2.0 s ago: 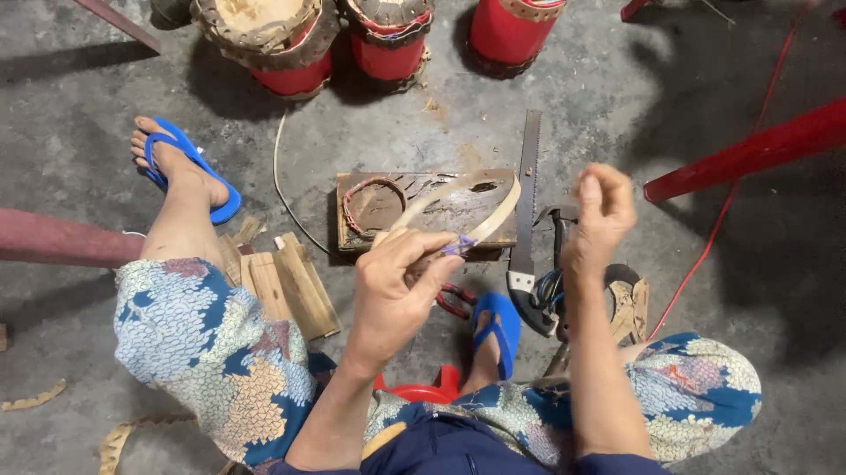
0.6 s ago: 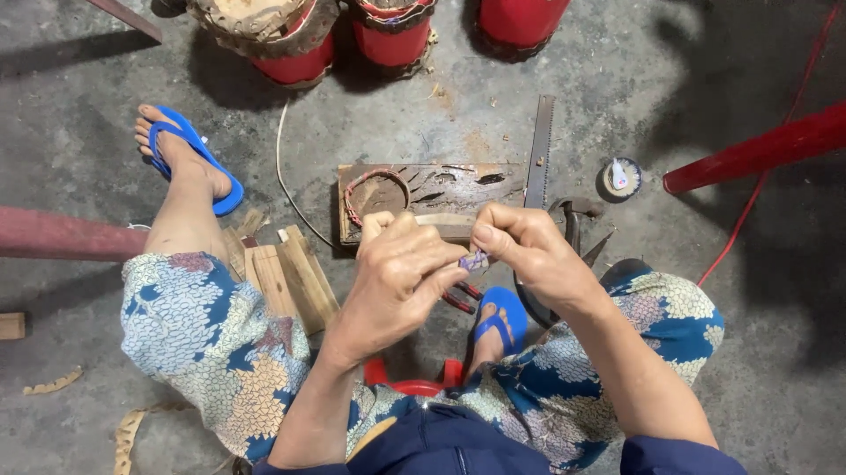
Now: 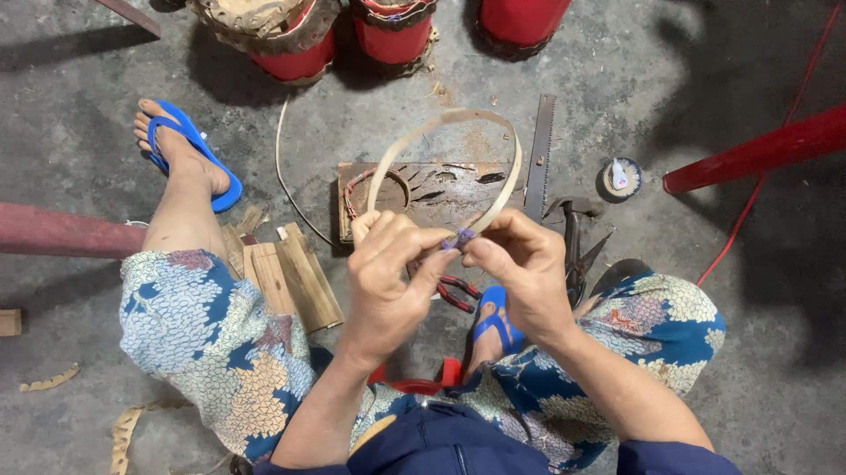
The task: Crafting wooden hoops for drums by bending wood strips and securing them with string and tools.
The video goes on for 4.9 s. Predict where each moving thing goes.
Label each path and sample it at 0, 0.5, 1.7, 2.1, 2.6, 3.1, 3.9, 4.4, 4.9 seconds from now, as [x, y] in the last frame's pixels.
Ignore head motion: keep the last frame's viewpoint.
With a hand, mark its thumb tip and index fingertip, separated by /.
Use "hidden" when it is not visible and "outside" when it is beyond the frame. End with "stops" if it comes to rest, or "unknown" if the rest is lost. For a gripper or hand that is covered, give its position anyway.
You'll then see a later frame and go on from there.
pale wooden hoop strip: [444, 178] [461, 197] [381, 177] [358, 174] [424, 170] [383, 167] [398, 179] [384, 161] [385, 153]
large dark-handled scissors: [580, 269] [580, 269] [580, 269] [591, 270] [588, 245] [485, 250] [415, 287] [394, 360] [407, 354]
purple string: [459, 239] [463, 244] [341, 193] [323, 198] [408, 214] [393, 192] [413, 225] [387, 224] [388, 223]
left hand: [458, 245]/[458, 240] [468, 255]/[467, 259] [352, 220]/[362, 188] [337, 221]/[344, 190] [411, 231]/[426, 216] [391, 209]/[404, 206] [418, 238]/[424, 238] [389, 237]/[408, 226] [386, 234]/[406, 224]
right hand: [466, 243]/[465, 236] [484, 223]/[479, 245] [602, 295]/[612, 302] [581, 279]/[596, 292] [586, 250]/[595, 250] [501, 242]/[496, 235] [452, 290]/[435, 286] [526, 356]/[426, 354] [523, 353]/[422, 364]

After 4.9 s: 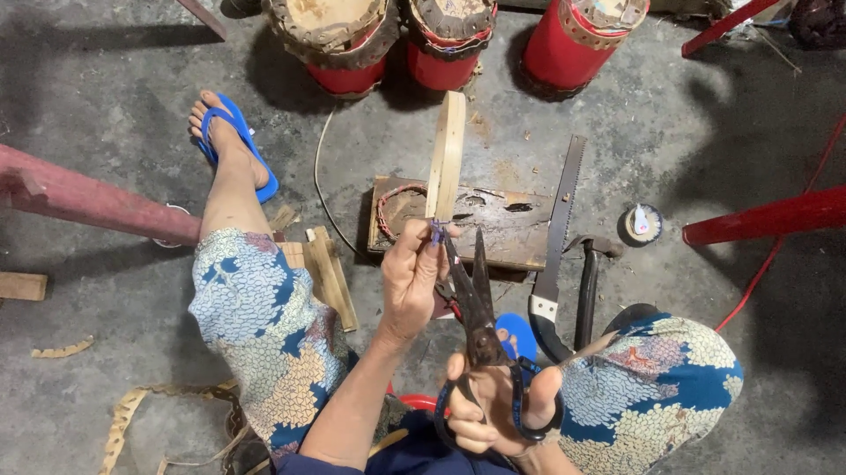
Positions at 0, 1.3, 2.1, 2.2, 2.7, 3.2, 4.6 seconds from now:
pale wooden hoop strip: [446, 165] [456, 177] [468, 179] [475, 182] [457, 191] [430, 195] [668, 341]
large dark-handled scissors: [484, 346] [481, 341] [510, 226] [511, 223] [521, 218] stops
purple string: [438, 231] [446, 236] [460, 217] [465, 222] [493, 248] [498, 247] [520, 311]
left hand: [435, 241]/[455, 234] [443, 249]/[463, 244] [458, 236]/[481, 238] [460, 240]/[485, 241] [478, 268]/[496, 269] [472, 268]/[491, 254] [512, 342]/[533, 370]
right hand: [555, 374]/[451, 373] [546, 375]/[452, 372] [502, 242]/[528, 223] [501, 244]/[527, 223] [548, 202]/[546, 178] [504, 248]/[503, 253] [501, 276]/[499, 283]

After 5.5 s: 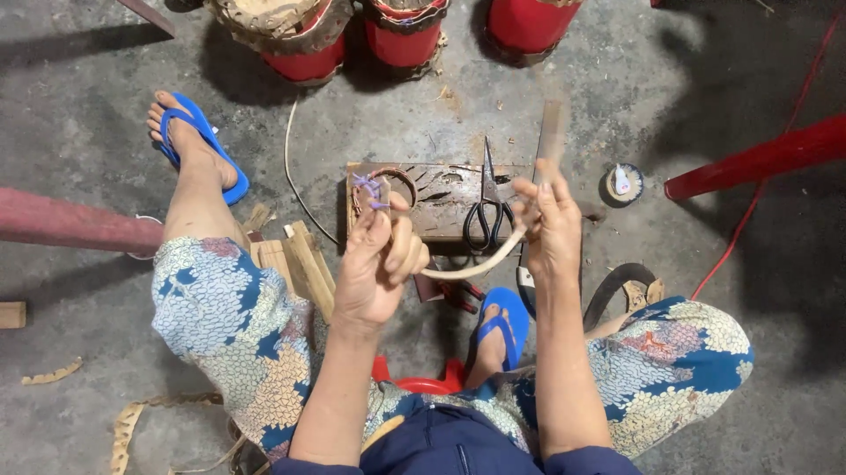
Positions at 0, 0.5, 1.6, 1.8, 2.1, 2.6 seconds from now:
pale wooden hoop strip: [482, 264] [530, 251] [472, 235] [472, 241] [463, 249] [453, 249]
left hand: [383, 212]/[405, 203] [454, 239]/[438, 242] [429, 205]/[419, 252] [440, 219]/[424, 258] [443, 222]/[424, 259] [417, 213]/[422, 255]
right hand: [545, 182]/[543, 161] [571, 184]/[553, 168] [551, 192]/[515, 185] [532, 186]/[497, 184] [508, 193]/[478, 194] [474, 221]/[457, 213]

